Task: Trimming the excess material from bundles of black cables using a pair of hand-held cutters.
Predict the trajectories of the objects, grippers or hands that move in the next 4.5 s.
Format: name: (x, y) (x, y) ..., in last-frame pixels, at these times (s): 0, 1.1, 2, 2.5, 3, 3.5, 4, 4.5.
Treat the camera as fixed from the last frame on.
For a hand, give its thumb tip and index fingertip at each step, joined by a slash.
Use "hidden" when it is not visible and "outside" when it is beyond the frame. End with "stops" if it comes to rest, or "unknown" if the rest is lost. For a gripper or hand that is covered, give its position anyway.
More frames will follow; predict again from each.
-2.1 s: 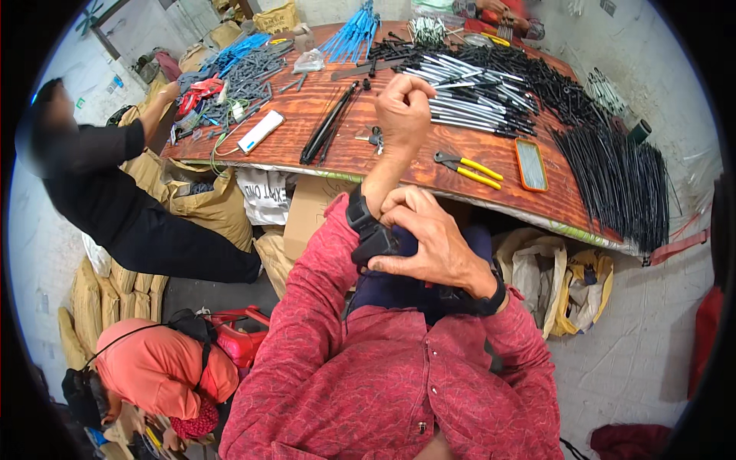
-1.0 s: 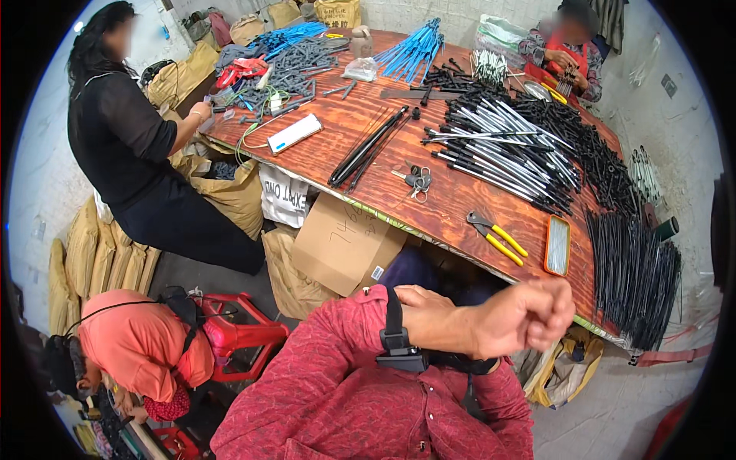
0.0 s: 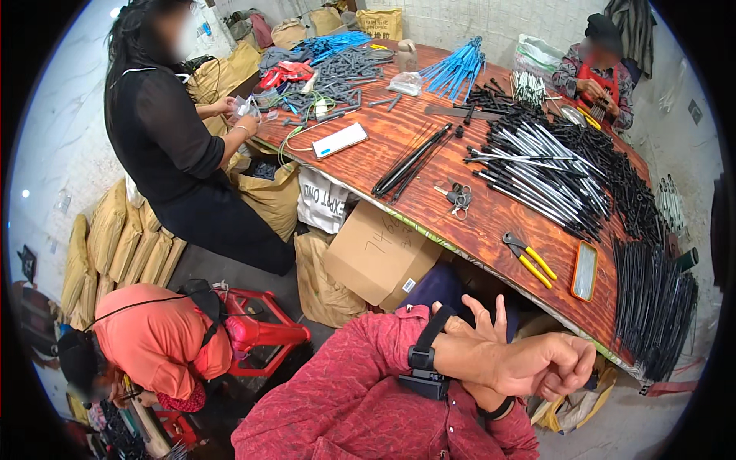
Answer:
left hand: (568, 377)/(575, 372) (578, 367)/(588, 367) (561, 417)/(570, 419) (566, 397)/(575, 393) (512, 210)/(495, 208) (509, 223)/(504, 219) (465, 194)/(469, 190) (465, 193)/(476, 194)
right hand: (438, 344)/(432, 312) (456, 343)/(451, 333) (448, 345)/(437, 343) (448, 347)/(443, 349) (452, 319)/(449, 313) (433, 326)/(430, 314) (434, 351)/(434, 336) (431, 352)/(433, 338)

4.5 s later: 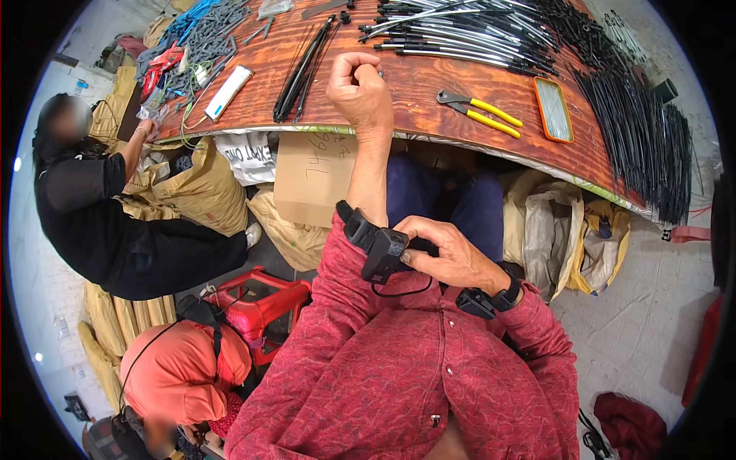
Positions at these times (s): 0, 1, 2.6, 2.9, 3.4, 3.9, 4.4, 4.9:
left hand: (363, 67)/(375, 63) (378, 88)/(363, 76) (532, 250)/(545, 233) (567, 220)/(576, 187) (620, 281)/(629, 276) (581, 303)/(581, 290) (590, 292)/(591, 271) (604, 277)/(605, 263)
right hand: (406, 261)/(401, 245) (410, 265)/(390, 254) (515, 75)/(511, 80) (563, 57)/(553, 51) (640, 81)/(630, 73) (654, 102)/(654, 86) (641, 102)/(643, 90) (566, 66)/(564, 69)

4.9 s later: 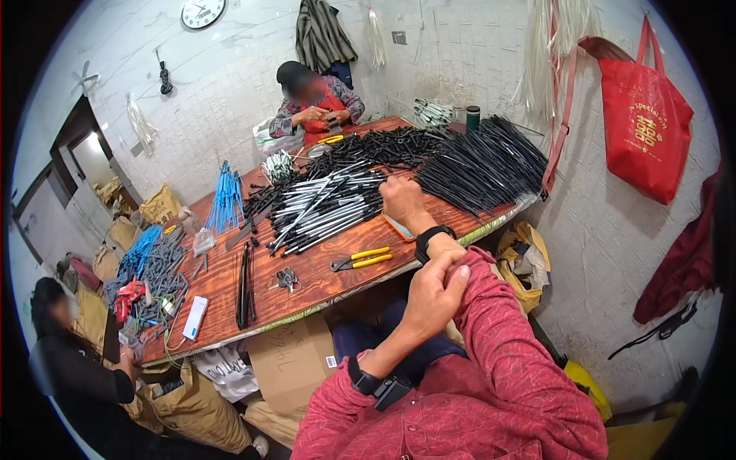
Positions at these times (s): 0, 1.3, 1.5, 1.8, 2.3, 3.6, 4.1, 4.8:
left hand: (465, 270)/(463, 264) (380, 236)/(382, 227) (387, 242)/(395, 239) (393, 250)/(404, 249) (408, 268)/(418, 268) (446, 307)/(440, 300) (461, 314)/(458, 307) (466, 312)/(464, 296)
right hand: (387, 191)/(388, 193) (370, 168)/(373, 154) (370, 175)/(365, 168) (357, 184)/(355, 188) (354, 208)/(356, 212) (366, 226)/(363, 228) (400, 193)/(392, 194) (373, 238)/(376, 234)

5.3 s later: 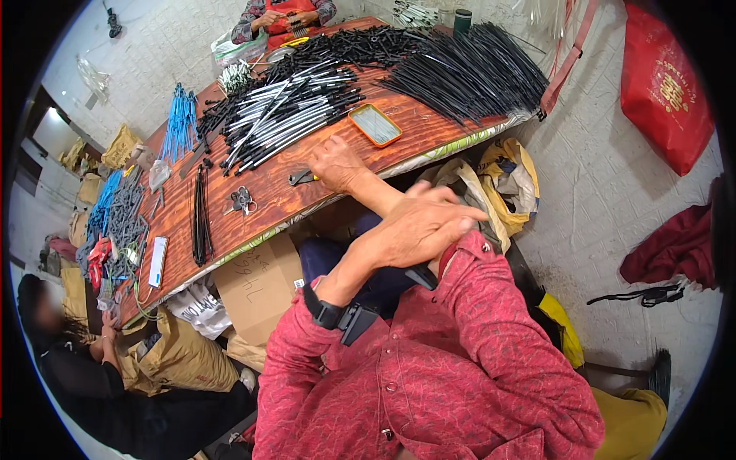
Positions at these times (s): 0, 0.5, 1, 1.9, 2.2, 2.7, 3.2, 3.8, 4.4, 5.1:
left hand: (467, 231)/(470, 222) (405, 215)/(409, 202) (411, 236)/(414, 219) (403, 327)/(403, 323) (376, 269)/(370, 251) (237, 216)/(238, 198) (199, 253)/(196, 241) (313, 181)/(317, 175) (334, 174)/(339, 167) (335, 179)/(340, 170)
right hand: (318, 168)/(320, 165) (363, 101)/(353, 104) (381, 104)/(374, 98) (382, 169)/(373, 174) (378, 166)/(369, 169) (377, 176)/(367, 179) (390, 176)/(381, 179) (453, 124)/(455, 123) (448, 131)/(456, 129) (453, 142)/(462, 142)

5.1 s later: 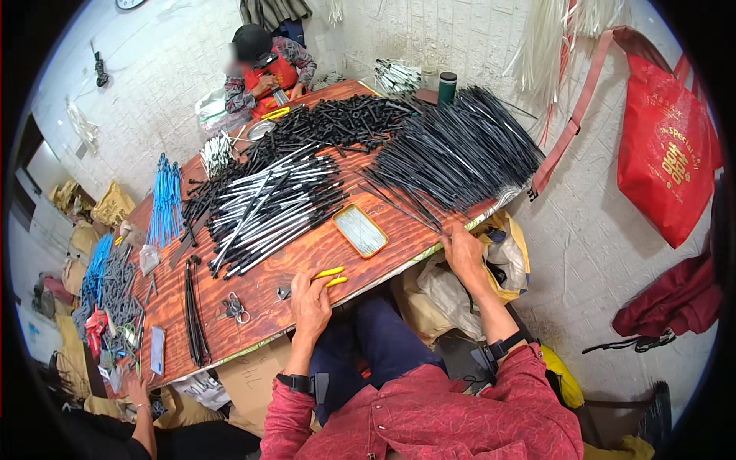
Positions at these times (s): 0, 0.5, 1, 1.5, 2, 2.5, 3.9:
bundle of thin black rods: hidden hidden hidden hidden hidden (414, 168) (446, 151)
right hand: (442, 234)/(452, 232) (438, 229)/(447, 222) (405, 193)/(414, 180) (410, 181)/(416, 172) (411, 180)/(414, 171) (417, 164)/(421, 160) (436, 163)/(430, 162)

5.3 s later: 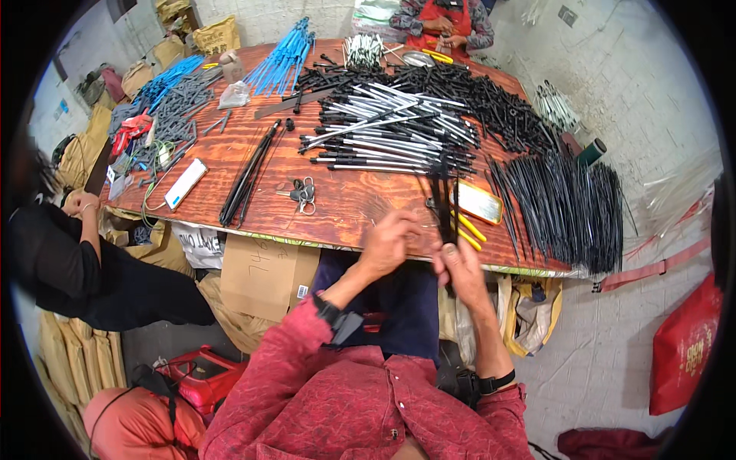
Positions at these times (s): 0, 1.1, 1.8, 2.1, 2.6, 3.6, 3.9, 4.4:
bundle of thin black rods: (445, 221) (360, 195) (359, 211) (369, 223) (399, 228) (399, 227) (404, 226) (407, 226)
left hand: (401, 235)/(416, 233) (391, 210)/(401, 194) (363, 187)/(366, 182) (372, 207)/(365, 202) (369, 251)/(373, 252) (332, 324)/(325, 320) (317, 339)/(314, 339) (388, 262)/(390, 274)
right hand: (446, 244)/(437, 249) (397, 276)/(392, 267) (400, 280)/(386, 283) (394, 294)/(387, 300) (406, 282)/(398, 296) (414, 285)/(398, 291) (413, 284)/(400, 286) (411, 290)/(401, 291)

